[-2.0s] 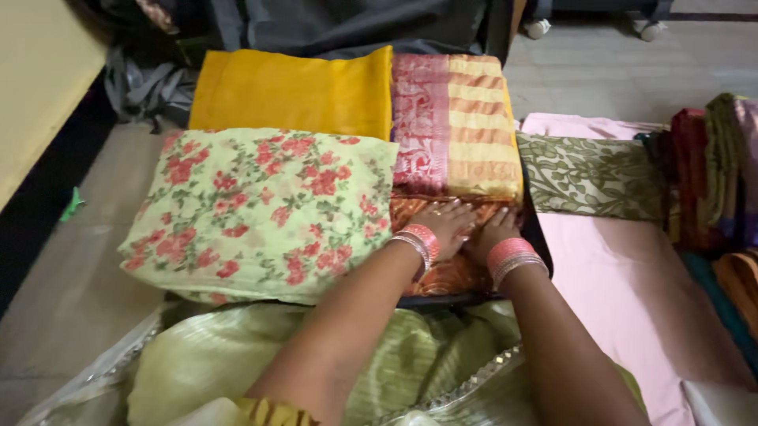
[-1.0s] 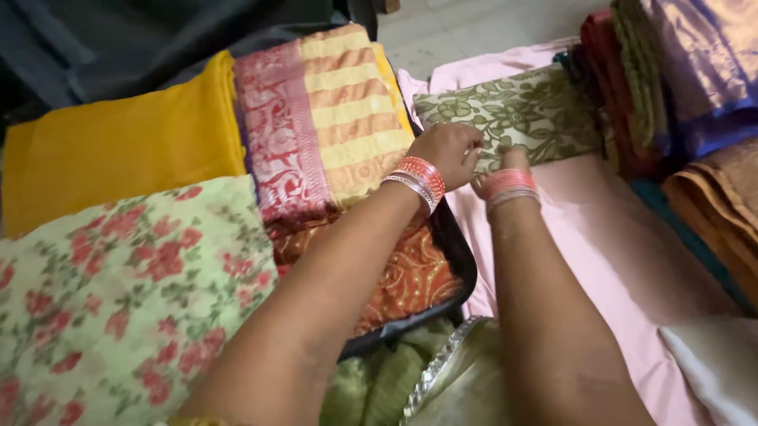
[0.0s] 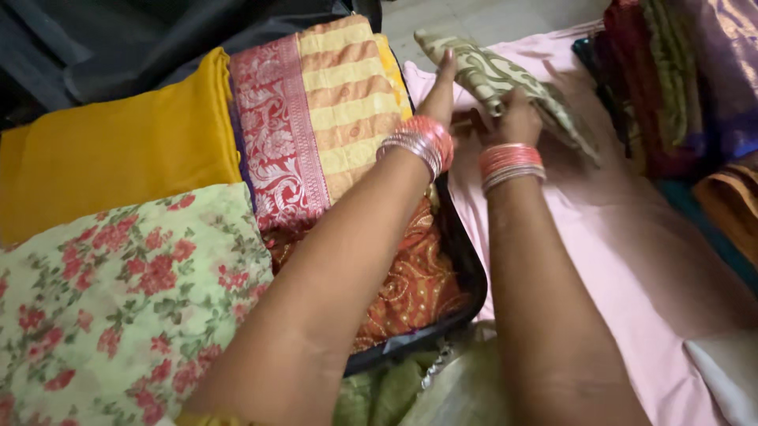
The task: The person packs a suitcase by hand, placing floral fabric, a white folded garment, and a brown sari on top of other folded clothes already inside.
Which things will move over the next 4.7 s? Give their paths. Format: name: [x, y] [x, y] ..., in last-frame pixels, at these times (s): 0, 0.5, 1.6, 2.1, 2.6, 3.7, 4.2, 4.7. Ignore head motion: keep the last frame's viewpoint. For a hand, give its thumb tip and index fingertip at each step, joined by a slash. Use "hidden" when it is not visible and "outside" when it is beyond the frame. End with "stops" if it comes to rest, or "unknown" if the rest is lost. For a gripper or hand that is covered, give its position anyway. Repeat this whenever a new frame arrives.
cream fabric with olive leaf print: [507, 85] [403, 57] [212, 288] [207, 281] [43, 204] [92, 315] [115, 280] [179, 267]
left hand: [449, 51]/[461, 70] [384, 68]/[391, 70] [68, 308]/[51, 271] [93, 286]/[35, 273] outside outside outside [230, 397]/[164, 300]
right hand: [517, 87]/[501, 92] [472, 142]/[444, 111] [335, 226]/[336, 182] [306, 214]/[312, 201] [211, 151]/[232, 106] [180, 273]/[198, 210] [165, 271]/[160, 228] [249, 266]/[188, 239]

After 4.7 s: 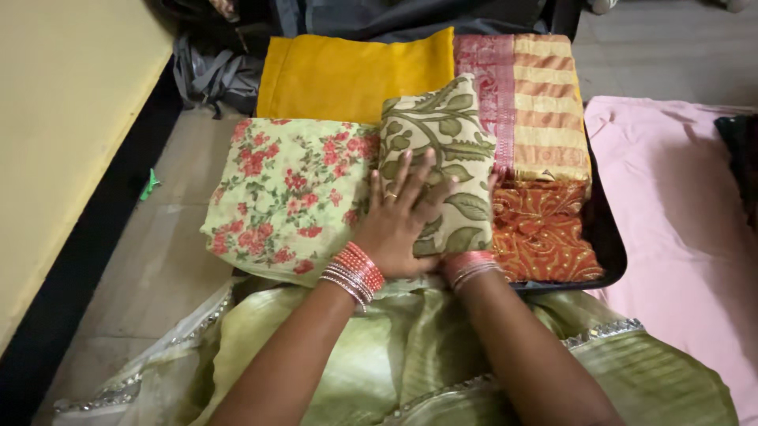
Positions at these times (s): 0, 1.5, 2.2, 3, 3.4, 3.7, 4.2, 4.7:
cream fabric with olive leaf print: [438, 166] [462, 194] [522, 139] [534, 222] [522, 228] [531, 234] [531, 225] [531, 225]
left hand: [439, 268]/[457, 175] [452, 242]/[431, 170] [415, 156]/[394, 145] [480, 212]/[472, 187] [476, 219]/[448, 189] [488, 220]/[479, 173] [523, 275]/[520, 206] [522, 278]/[530, 206]
right hand: [445, 195]/[438, 152] [488, 168]/[475, 180] [558, 132]/[551, 139] [596, 229]/[608, 244] [585, 241]/[616, 237] [561, 225]/[584, 194] [508, 241]/[519, 205] [527, 239]/[537, 199]

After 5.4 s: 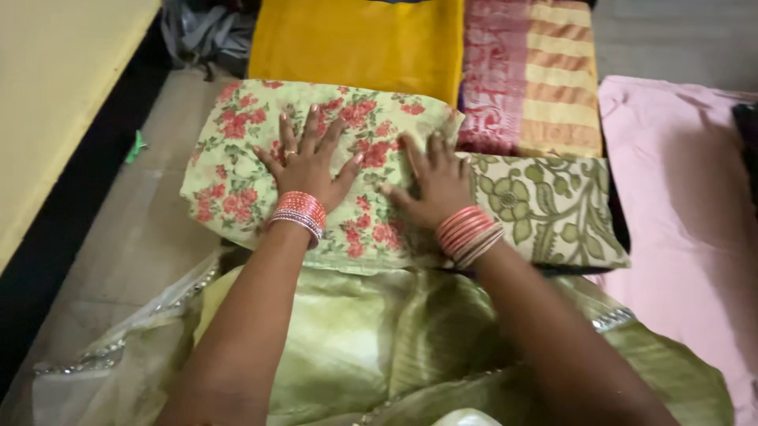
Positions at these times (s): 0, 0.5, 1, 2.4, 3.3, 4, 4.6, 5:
left hand: [355, 164]/[340, 120] [321, 155]/[302, 101] [288, 241]/[293, 149] [297, 217]/[280, 128] [357, 175]/[352, 113] [359, 184]/[353, 122] [361, 182]/[357, 125] [517, 209]/[522, 141]
right hand: [387, 190]/[407, 133] [378, 176]/[399, 124] [385, 262]/[332, 179] [412, 256]/[358, 175] [369, 162]/[390, 103] [367, 164]/[428, 110] [405, 154]/[436, 105] [537, 182]/[568, 150]

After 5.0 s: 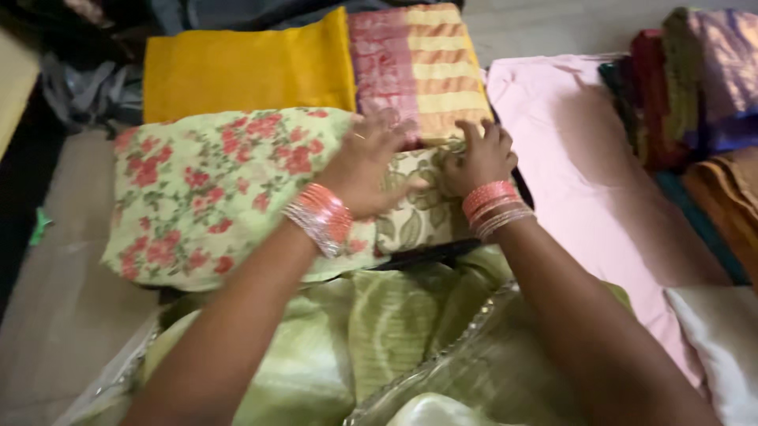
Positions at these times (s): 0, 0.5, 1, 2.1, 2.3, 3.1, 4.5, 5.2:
white folded garment: [719, 353] [719, 353] [719, 353] [719, 353] [719, 353] [719, 353] [734, 317] outside
left hand: [419, 187]/[410, 126] [469, 227]/[456, 159] [467, 240]/[451, 161] [453, 244]/[420, 157] [454, 242]/[420, 156] [522, 222]/[510, 161] [664, 180]/[656, 208] [650, 108]/[665, 115]
right hand: [441, 160]/[459, 126] [447, 175]/[469, 140] [446, 177]/[465, 137] [451, 220]/[446, 150] [429, 181]/[460, 144] [499, 188]/[501, 164] [666, 230]/[674, 231] outside/[701, 146]

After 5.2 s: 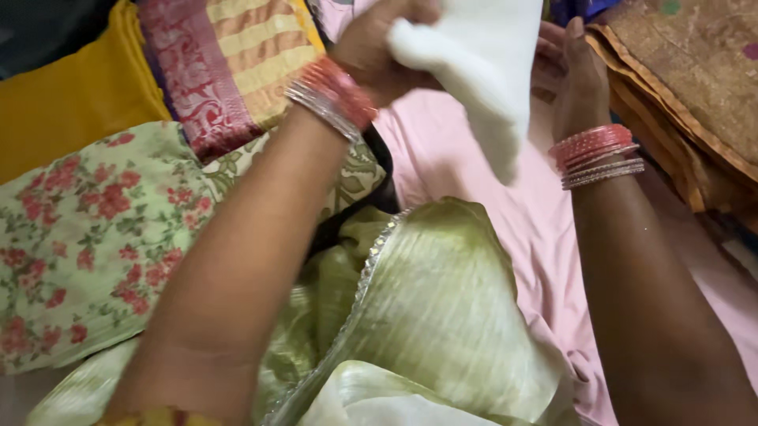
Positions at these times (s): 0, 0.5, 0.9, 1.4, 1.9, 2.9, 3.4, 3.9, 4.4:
white folded garment: [486, 59] [184, 76] [166, 179] [183, 179] [116, 206] [157, 173] outside [102, 191] [177, 132]
right hand: [574, 25]/[526, 23] [413, 30]/[378, 15] [317, 108]/[324, 105] [317, 110]/[347, 107] [273, 122]/[276, 120] [281, 110]/[291, 49] [149, 152]/[156, 99] [269, 158]/[257, 158] [279, 121]/[291, 109]

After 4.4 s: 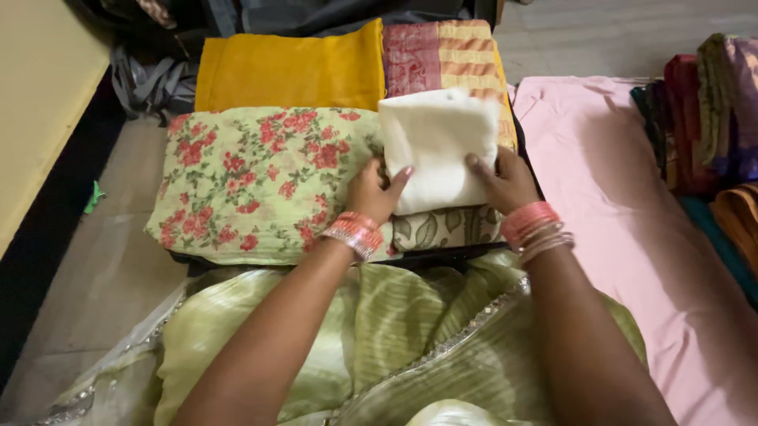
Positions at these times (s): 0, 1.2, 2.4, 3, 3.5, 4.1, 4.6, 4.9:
white folded garment: [438, 151] [429, 194] [436, 183] [473, 146] [427, 186] [439, 192] [429, 176] [451, 172]
left hand: [413, 178]/[394, 176] [400, 170]/[381, 164] [385, 161]/[389, 165] [397, 166]/[383, 171] [350, 184]/[321, 148] [378, 192]/[352, 148] [348, 204]/[366, 176] [342, 141]/[338, 134]
right hand: [466, 167]/[474, 161] [487, 182]/[477, 145] [464, 151]/[497, 142] [506, 136]/[503, 123] [520, 190]/[533, 166] [513, 191]/[539, 148] [512, 192]/[513, 169] [578, 112]/[596, 110]

